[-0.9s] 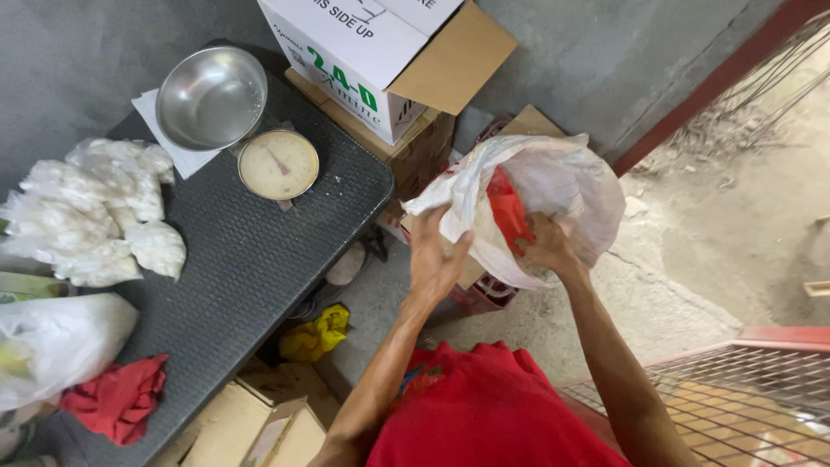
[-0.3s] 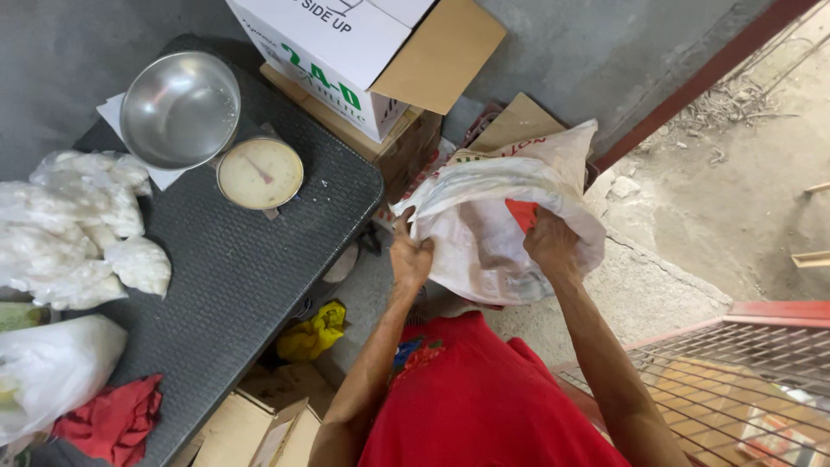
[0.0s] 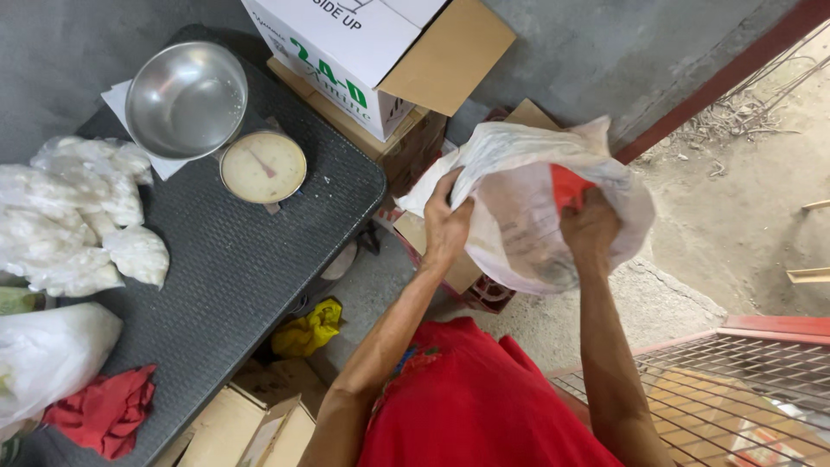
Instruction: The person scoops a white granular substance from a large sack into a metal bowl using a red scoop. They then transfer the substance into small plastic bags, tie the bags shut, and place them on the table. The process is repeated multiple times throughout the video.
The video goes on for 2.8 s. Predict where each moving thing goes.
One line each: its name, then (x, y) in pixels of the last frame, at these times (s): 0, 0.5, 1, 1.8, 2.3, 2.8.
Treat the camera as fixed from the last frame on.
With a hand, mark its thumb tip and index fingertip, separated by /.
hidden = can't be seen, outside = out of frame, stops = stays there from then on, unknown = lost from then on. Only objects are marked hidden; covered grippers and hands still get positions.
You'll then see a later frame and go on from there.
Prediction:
large white woven sack: (529, 208) (527, 177) (532, 175) (555, 173) (550, 188) (555, 208)
red plastic scoop: (568, 187) hidden hidden (508, 198) (508, 214) (512, 231)
left hand: (466, 206)/(461, 177) (435, 250)/(424, 232) (439, 247)/(426, 218) (510, 115)/(528, 76) (529, 137)/(553, 99) (562, 150)/(597, 123)
right hand: (563, 194)/(581, 182) (523, 164)/(543, 135) (560, 137)/(579, 113) (516, 160)/(531, 145) (503, 188)/(515, 177) (512, 208)/(522, 202)

